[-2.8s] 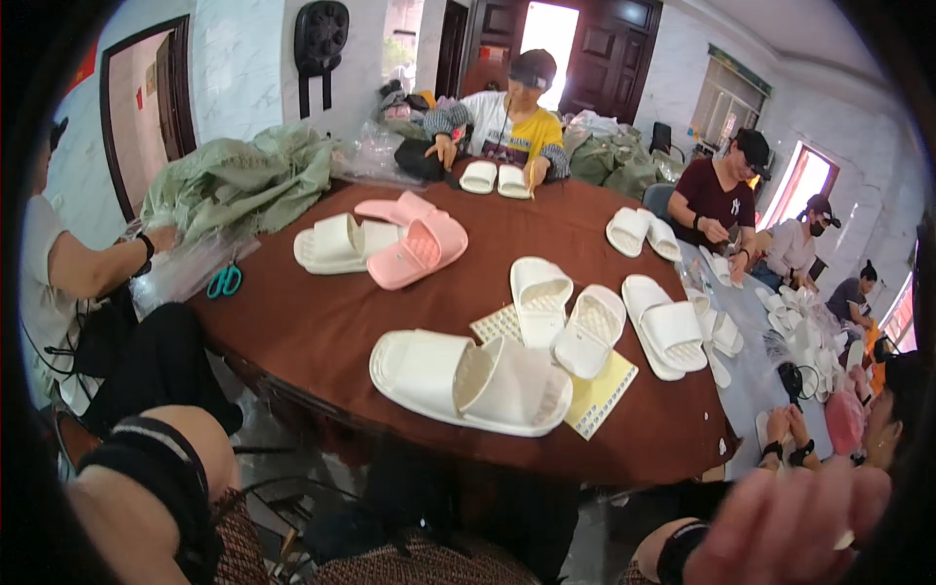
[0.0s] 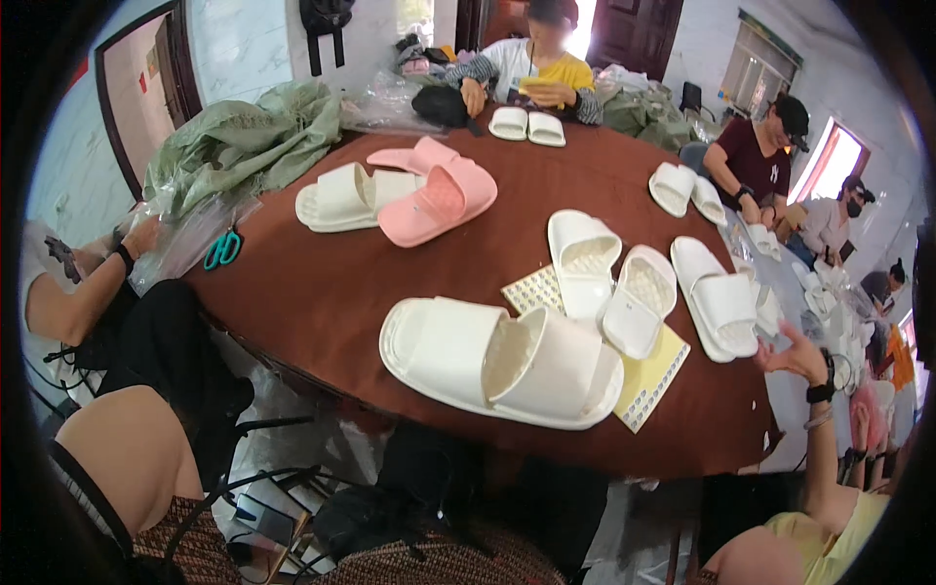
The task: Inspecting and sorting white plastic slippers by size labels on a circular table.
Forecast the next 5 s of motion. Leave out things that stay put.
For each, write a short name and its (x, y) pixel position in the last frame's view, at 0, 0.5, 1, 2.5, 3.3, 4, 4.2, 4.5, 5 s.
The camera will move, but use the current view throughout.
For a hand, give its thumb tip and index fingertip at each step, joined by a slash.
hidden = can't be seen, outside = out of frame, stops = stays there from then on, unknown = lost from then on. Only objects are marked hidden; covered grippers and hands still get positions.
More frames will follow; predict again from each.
white slipper, size 38: (446, 352) (446, 352) (446, 352) (419, 306) (452, 354) (464, 342) (457, 333) stops
white slipper, size 40: (553, 373) (553, 373) (553, 373) (603, 373) (649, 409) (569, 344) (546, 350) stops

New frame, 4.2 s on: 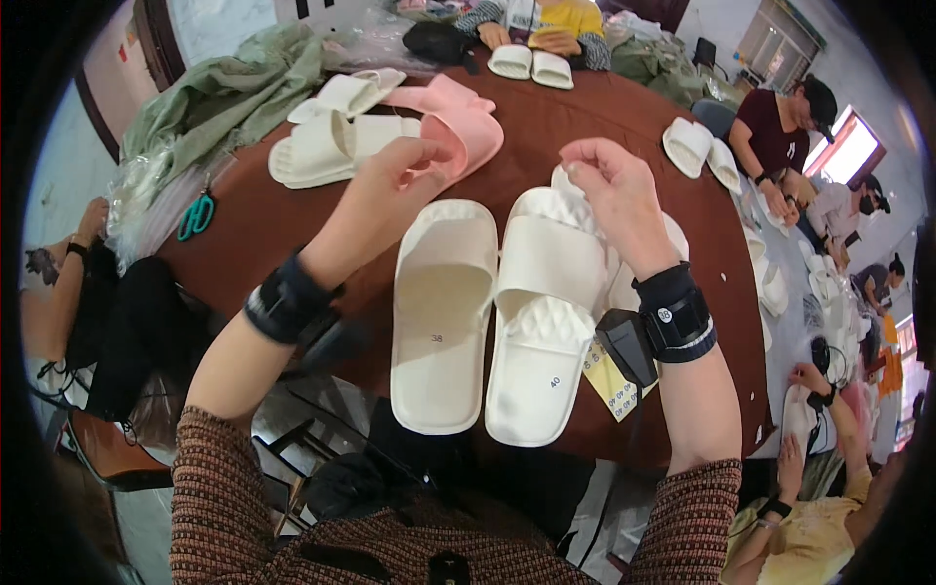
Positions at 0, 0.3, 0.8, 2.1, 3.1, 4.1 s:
left hand: (429, 182)/(444, 160) (444, 421)/(456, 389) (485, 462)/(510, 417) (491, 450)/(490, 431) (493, 452)/(508, 415) (486, 442)/(507, 410)
right hand: (569, 168)/(564, 159) (604, 251)/(591, 236) (570, 404)/(558, 374) (567, 406)/(556, 380) (566, 401)/(556, 372) (549, 402)/(542, 366)

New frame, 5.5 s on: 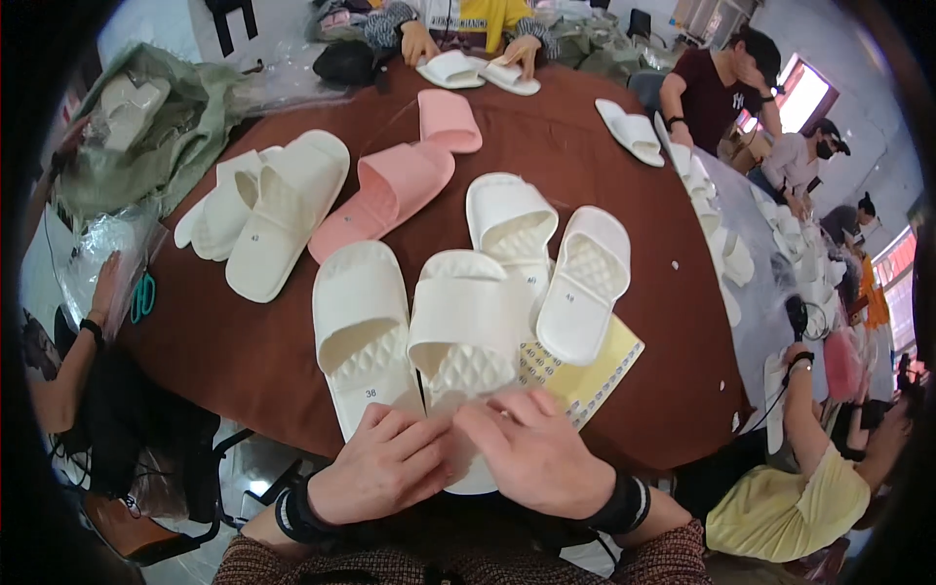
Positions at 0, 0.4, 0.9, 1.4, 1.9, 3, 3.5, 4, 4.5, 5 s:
white slipper, size 38: (364, 333) (364, 333) (364, 333) (364, 333) (364, 333) (297, 415) (273, 303) (354, 247) (364, 259) (437, 256)
white slipper, size 40: (464, 358) (464, 358) (464, 358) (464, 358) (464, 358) (454, 358) (615, 262) (532, 334) (544, 347) (567, 369)
left hand: (443, 470)/(452, 442) (440, 472)/(449, 442) (346, 408)/(347, 394) (320, 376)/(321, 367) (321, 375)/(312, 359) (284, 394)/(282, 345) (291, 349)/(270, 290) (365, 363)/(334, 307) (393, 372)/(338, 303) (446, 383)/(411, 298)
right hand: (486, 448)/(465, 419) (493, 450)/(466, 428) (512, 441)/(492, 425) (500, 447)/(476, 440) (514, 429)/(482, 416) (490, 350)/(493, 257) (695, 286)/(692, 239) (617, 339)/(605, 346) (606, 371)/(581, 378) (588, 401)/(559, 393)

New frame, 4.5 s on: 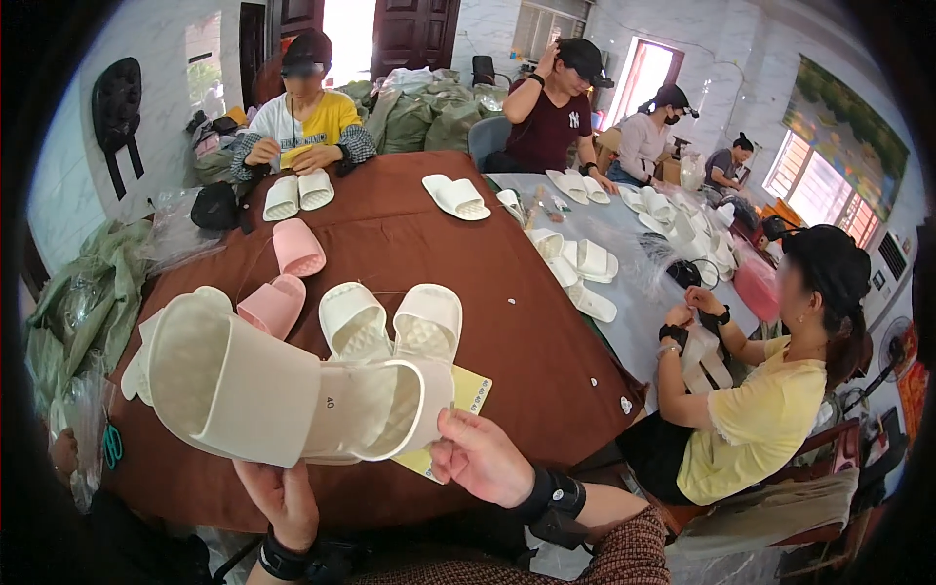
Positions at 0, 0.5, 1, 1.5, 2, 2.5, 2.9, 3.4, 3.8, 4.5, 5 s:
white slipper, size 38: (241, 383) (279, 370) (348, 289) (524, 234) (458, 276) stops
white slipper, size 40: (380, 409) (391, 420) (434, 348) (532, 267) (480, 296) stops
white slipper, size 42: (209, 300) (209, 300) (209, 300) (209, 300) (209, 300) (209, 300) (206, 359) (127, 311) (122, 315) (287, 468) (285, 464)
white slipper, size 42: (138, 355) (138, 355) (138, 355) (138, 355) (138, 355) (138, 355) (138, 355) (149, 366) (160, 377) (235, 408) (235, 408)
left hand: (290, 455)/(241, 416) (326, 453)/(282, 401) (306, 446)/(273, 390) (201, 454)/(191, 421) (156, 424)/(139, 398) (160, 383)/(150, 378) (192, 388)/(199, 385) (106, 355)/(118, 345) (88, 384)/(97, 355) (241, 511)/(254, 486) (220, 465)/(221, 453)
right hand: (443, 412)/(427, 423) (425, 438)/(406, 438) (478, 358)/(457, 355) (534, 282)/(527, 274) (527, 291)/(523, 274) (497, 346)/(490, 319) (486, 394)/(471, 374) (486, 412)/(468, 391) (456, 431)/(441, 412) (436, 420)/(418, 403) (400, 417)/(373, 394)

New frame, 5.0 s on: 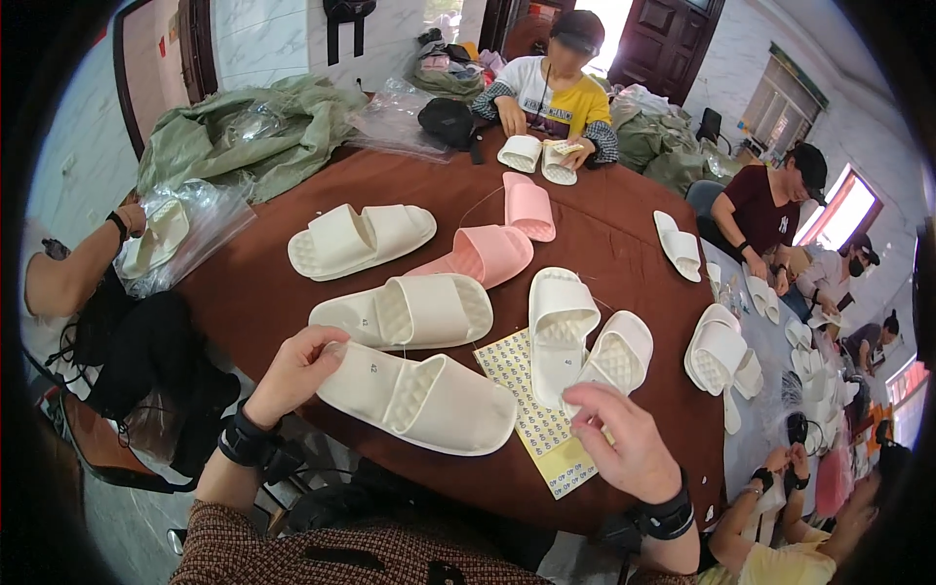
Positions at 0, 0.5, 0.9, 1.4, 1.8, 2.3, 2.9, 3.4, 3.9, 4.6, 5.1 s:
white slipper, size 42: (417, 398) (418, 400) (418, 400) (418, 400) (418, 400) (418, 400) (418, 400) (418, 400) (418, 400) (425, 401) (497, 392)
white slipper, size 42: (401, 313) (401, 313) (401, 313) (401, 313) (401, 313) (401, 313) (401, 313) (401, 313) (401, 313) (411, 337) (432, 369)
pink slipper: (480, 257) (480, 257) (470, 264) (664, 214) (674, 301) stops
pink slipper: (528, 206) (528, 206) (528, 206) (607, 254) (707, 334) stops
nested pair of white slippers: (361, 240) (361, 240) (361, 240) (361, 240) (361, 240) (370, 238) (377, 242) (393, 267) (376, 277) stops
left hand: (342, 358)/(349, 347) (330, 350)/(332, 327) (337, 355)/(334, 332) (335, 356)/(330, 333) (329, 342)/(327, 315) (314, 257)/(305, 236) (368, 227)/(356, 205) (381, 262)/(373, 247) (330, 292)/(330, 276) (349, 374)/(352, 343) (393, 442)/(396, 409)
right hand: (579, 429)/(573, 396) (531, 291)/(513, 266) (502, 266)/(490, 258) (682, 247)/(687, 240) (722, 277)/(724, 259) (580, 396)/(581, 381) (512, 453)/(504, 416) (500, 456)/(494, 416) (504, 458)/(499, 418) (514, 410)/(505, 379) (532, 341)/(534, 314)

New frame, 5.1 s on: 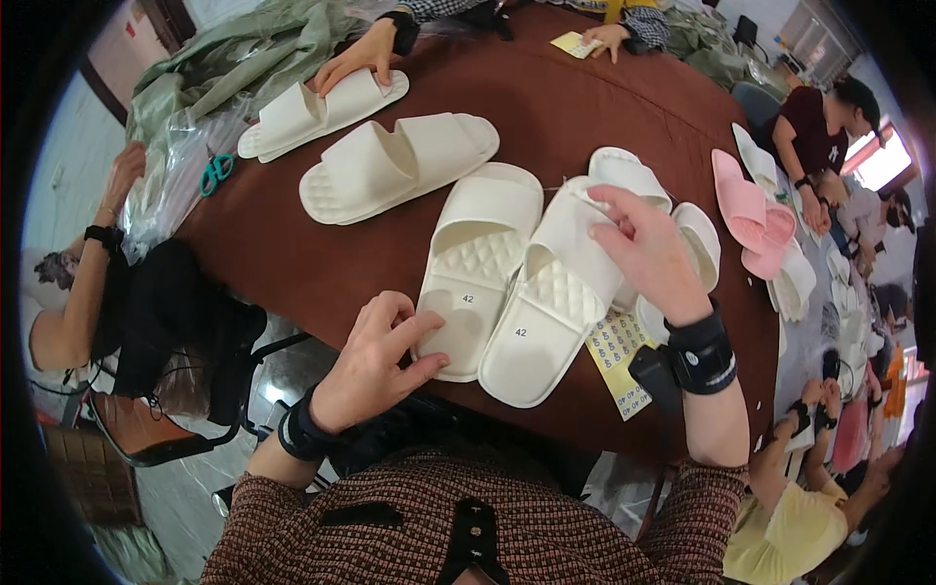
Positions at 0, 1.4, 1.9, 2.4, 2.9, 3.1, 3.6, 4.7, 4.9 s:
right hand: (596, 231)/(594, 199) (549, 352)/(542, 329) (547, 346)/(540, 324) (546, 346)/(539, 316) (541, 350)/(526, 314) (546, 341)/(535, 313) (589, 355)/(586, 334) (584, 402)/(579, 381) (548, 415)/(552, 383)

